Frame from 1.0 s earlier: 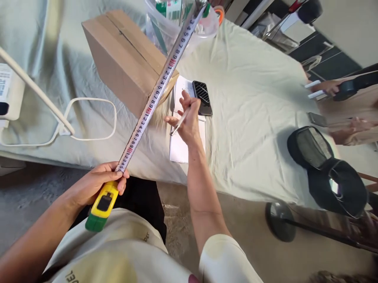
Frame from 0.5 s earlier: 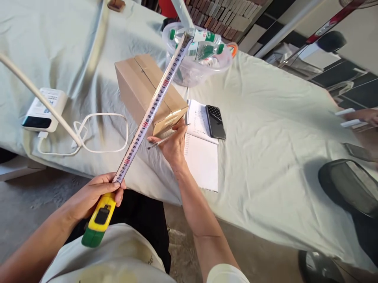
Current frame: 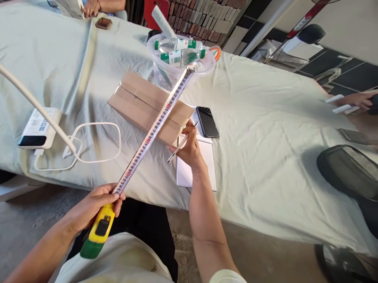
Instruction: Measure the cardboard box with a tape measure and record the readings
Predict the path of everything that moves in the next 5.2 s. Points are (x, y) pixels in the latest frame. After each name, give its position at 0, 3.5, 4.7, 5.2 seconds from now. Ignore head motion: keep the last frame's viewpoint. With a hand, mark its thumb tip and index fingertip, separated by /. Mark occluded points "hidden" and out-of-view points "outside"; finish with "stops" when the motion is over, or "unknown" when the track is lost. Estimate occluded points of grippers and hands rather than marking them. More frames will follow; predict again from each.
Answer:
yellow and green tape measure: (100, 228) hidden (103, 238) (135, 220)
brown cardboard box: (151, 108) (167, 131) (161, 98) (149, 115)
white and black pen: (182, 143) (217, 150) (191, 144) (206, 147)
right hand: (167, 146)/(180, 135) (201, 143)/(197, 132) (184, 131)/(187, 117) (197, 133)/(196, 122)

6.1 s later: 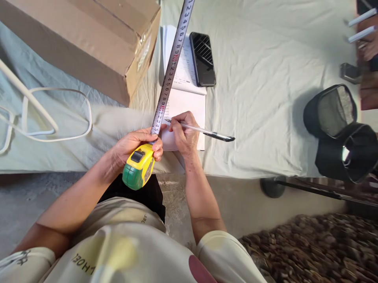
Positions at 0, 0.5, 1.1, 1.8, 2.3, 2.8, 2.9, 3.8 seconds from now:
left hand: (160, 138)/(169, 131) (159, 139)/(161, 134) (159, 140)/(162, 134) (159, 139)/(168, 131) (158, 139)/(168, 131) (159, 140)/(162, 134) (159, 140)/(163, 134) (159, 140)/(168, 131)

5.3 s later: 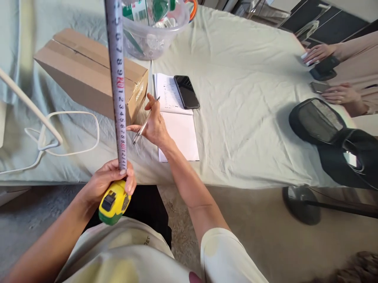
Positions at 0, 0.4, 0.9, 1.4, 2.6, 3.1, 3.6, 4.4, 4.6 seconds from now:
yellow and green tape measure: (115, 202) (91, 217) (65, 241) (60, 268) outside outside (4, 193) (96, 217) (91, 221)
brown cardboard box: (93, 75) (92, 76) (97, 87) (106, 88) (134, 96) (142, 106) (136, 87) (133, 62) (128, 62)
white and black pen: (145, 124) (143, 120) (151, 122) (156, 120) (191, 116) (194, 126) (186, 118) (186, 116) (175, 118)
left hand: (128, 171)/(130, 175) (111, 182)/(111, 183) (92, 195)/(94, 198) (81, 218)/(86, 223) (23, 146)/(32, 151) unknown
right hand: (125, 130)/(141, 97) (124, 126)/(139, 99) (137, 129)/(147, 111) (141, 128)/(154, 112) (174, 112)/(179, 106) (175, 121)/(178, 110) (170, 110)/(177, 109) (170, 102)/(170, 109) (160, 103)/(168, 109)

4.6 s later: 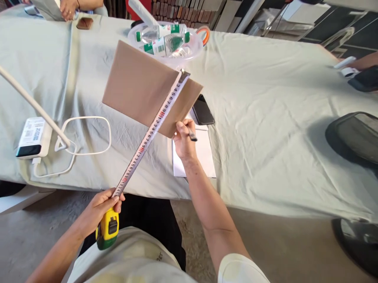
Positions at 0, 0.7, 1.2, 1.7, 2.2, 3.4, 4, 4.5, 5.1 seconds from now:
yellow and green tape measure: (109, 228) (144, 204) (153, 185) (154, 184) (154, 184) (154, 184) (154, 185) (154, 183) (155, 179)
brown cardboard box: (151, 89) (140, 112) stops
white and black pen: (191, 134) (213, 147) (206, 162) (206, 160) (207, 161) (208, 162) (210, 162) (209, 161) (206, 155)
left hand: (122, 195)/(123, 200) (162, 177)/(171, 171) (171, 163)/(178, 158) (171, 163)/(178, 158) (171, 163)/(178, 158) (171, 164)/(178, 158) (170, 164)/(179, 158) (171, 163)/(178, 158) (169, 164)/(173, 145)
right hand: (177, 122)/(183, 126) (199, 130)/(192, 127) (185, 151)/(185, 156) (185, 151)/(184, 156) (187, 151)/(185, 156) (188, 153)/(187, 158) (190, 153)/(189, 157) (190, 152)/(188, 157) (190, 147)/(191, 149)

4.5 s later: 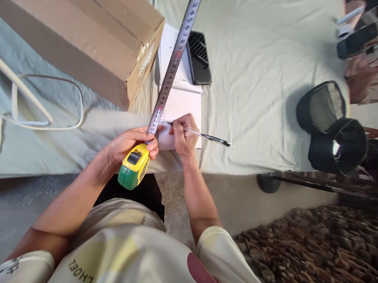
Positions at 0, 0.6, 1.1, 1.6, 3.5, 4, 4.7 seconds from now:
yellow and green tape measure: (134, 166) (135, 160) (132, 172) (135, 173) outside outside outside
brown cardboard box: (92, 43) (92, 43) (92, 43) (92, 43) hidden (55, 21) outside
white and black pen: (198, 134) (195, 126) (186, 129) (190, 124) hidden (145, 91) (164, 83)
left hand: (155, 140)/(165, 133) (152, 140)/(158, 115) (155, 145)/(163, 131) (157, 143)/(156, 139) (28, 205)/(42, 199) (20, 220)/(31, 216) (32, 208)/(41, 208)
right hand: (177, 123)/(174, 130) (178, 117)/(179, 120) (175, 114)/(171, 111) (188, 112)/(181, 106) unknown

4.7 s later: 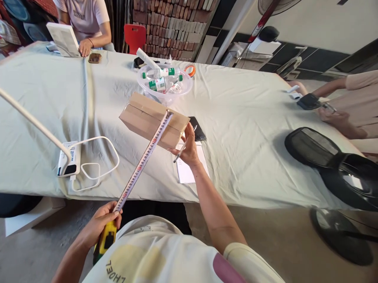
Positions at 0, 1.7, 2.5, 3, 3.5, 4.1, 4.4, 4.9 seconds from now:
yellow and green tape measure: (106, 238) hidden (54, 207) (115, 235) (120, 230) (128, 216) (153, 206) (169, 195)
brown cardboard box: (154, 122) (164, 165) (162, 163) (156, 132) (149, 117) (137, 124) stops
white and black pen: (183, 148) (209, 165) (208, 165) (193, 152) (187, 143) (167, 149) (205, 155) (204, 173)
right hand: (168, 152)/(186, 122) (193, 161)/(184, 143) (194, 161)/(186, 144) (184, 143)/(181, 139) (179, 132)/(175, 131) (159, 148)/(164, 130) (201, 148)/(193, 142) (189, 165)/(188, 168)

